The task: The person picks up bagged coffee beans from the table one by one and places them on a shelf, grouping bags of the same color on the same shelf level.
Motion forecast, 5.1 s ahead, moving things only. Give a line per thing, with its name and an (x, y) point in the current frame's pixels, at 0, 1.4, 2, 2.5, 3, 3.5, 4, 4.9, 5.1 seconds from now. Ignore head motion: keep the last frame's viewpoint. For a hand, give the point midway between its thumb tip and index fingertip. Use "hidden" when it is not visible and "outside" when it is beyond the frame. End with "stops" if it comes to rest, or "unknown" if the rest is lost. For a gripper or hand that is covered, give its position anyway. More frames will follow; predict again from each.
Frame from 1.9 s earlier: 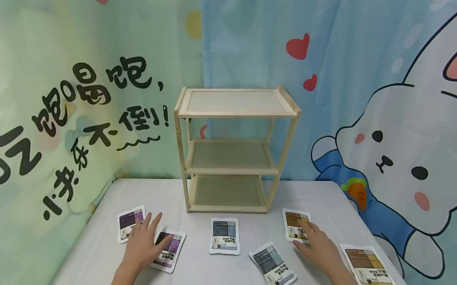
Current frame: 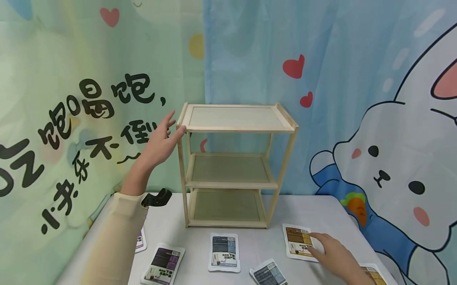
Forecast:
brown and yellow coffee bag: (373, 279) (373, 279) (351, 262) (337, 252) (318, 231) (306, 219) (299, 203) (256, 141) (247, 126)

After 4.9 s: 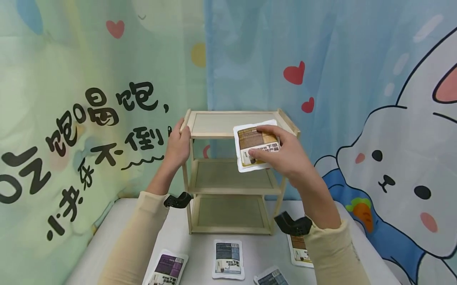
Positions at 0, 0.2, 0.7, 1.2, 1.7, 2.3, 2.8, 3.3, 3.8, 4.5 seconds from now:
brown and yellow coffee bag: (258, 146) (249, 131) (237, 118) (217, 113) (210, 116) (208, 120) stops
right hand: (267, 139) (260, 126) (247, 117) (228, 113) (223, 116) (221, 118) (227, 119) (235, 119) (274, 127) (327, 195)

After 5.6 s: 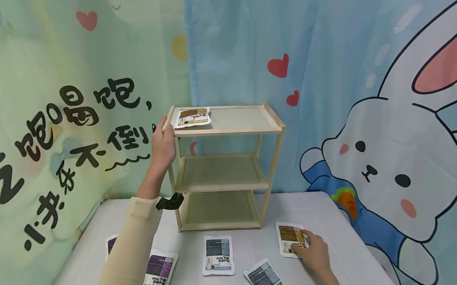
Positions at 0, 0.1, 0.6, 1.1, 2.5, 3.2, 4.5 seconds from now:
brown and yellow coffee bag: (293, 240) (293, 240) (293, 240) (293, 240) (295, 194) (279, 148) (246, 114)
right hand: (307, 232) (307, 231) (307, 231) (304, 229) (306, 185) (292, 142) (260, 112)

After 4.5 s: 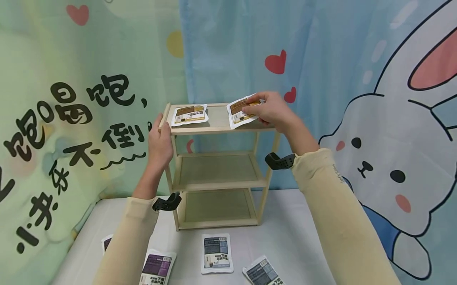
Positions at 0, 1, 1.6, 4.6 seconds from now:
right hand: (257, 109) (253, 114) (261, 112) (270, 261)

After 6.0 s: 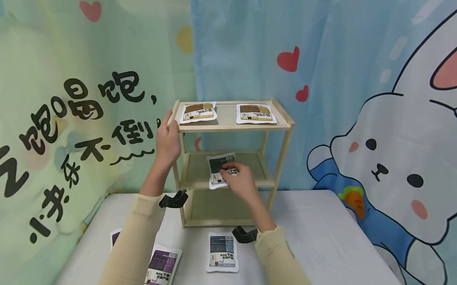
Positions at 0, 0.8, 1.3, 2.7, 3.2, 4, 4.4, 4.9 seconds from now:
blue-gray coffee bag: (223, 170) (201, 159) (200, 163) stops
right hand: (236, 166) (216, 157) (214, 162) (230, 182) (243, 228) (241, 249) stops

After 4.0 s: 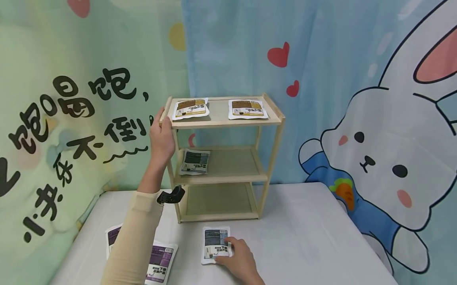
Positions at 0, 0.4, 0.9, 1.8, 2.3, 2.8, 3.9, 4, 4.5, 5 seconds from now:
blue-gray coffee bag: (217, 245) (217, 246) (221, 247) (237, 227) (247, 194) (243, 165) stops
right hand: (236, 242) (234, 241) (237, 241) (252, 222) (260, 191) (257, 164) (258, 158) (259, 157) (260, 160) (265, 162)

